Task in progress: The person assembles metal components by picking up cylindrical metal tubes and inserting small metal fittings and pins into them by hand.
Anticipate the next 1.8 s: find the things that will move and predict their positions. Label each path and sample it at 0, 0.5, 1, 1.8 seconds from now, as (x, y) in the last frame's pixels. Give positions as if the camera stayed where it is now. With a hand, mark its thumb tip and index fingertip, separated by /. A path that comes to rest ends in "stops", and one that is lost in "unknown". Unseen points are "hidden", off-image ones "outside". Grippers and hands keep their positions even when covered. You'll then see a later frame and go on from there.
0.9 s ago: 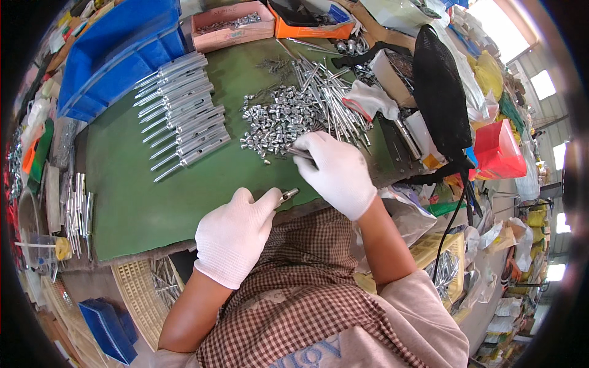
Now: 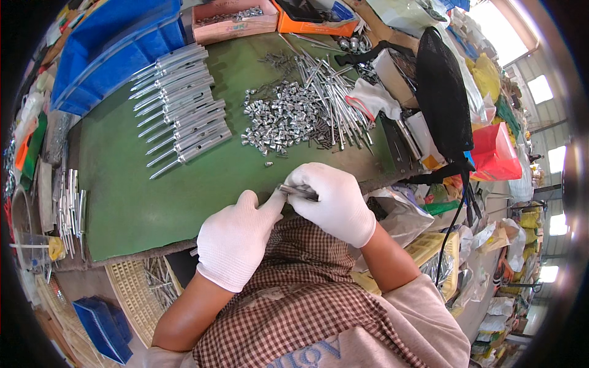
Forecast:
cylindrical metal tube assembly: (280, 191) (290, 192) (254, 179) (188, 156)
slim metal hand tool: (299, 191) (320, 161) (312, 188) (316, 182)
left hand: (269, 217)/(273, 201) (265, 216)/(276, 192) (270, 214)/(269, 204) (191, 184)/(188, 163)
right hand: (293, 198)/(292, 188) (318, 162)/(296, 160) (311, 167)/(293, 202) (316, 155)/(290, 150)

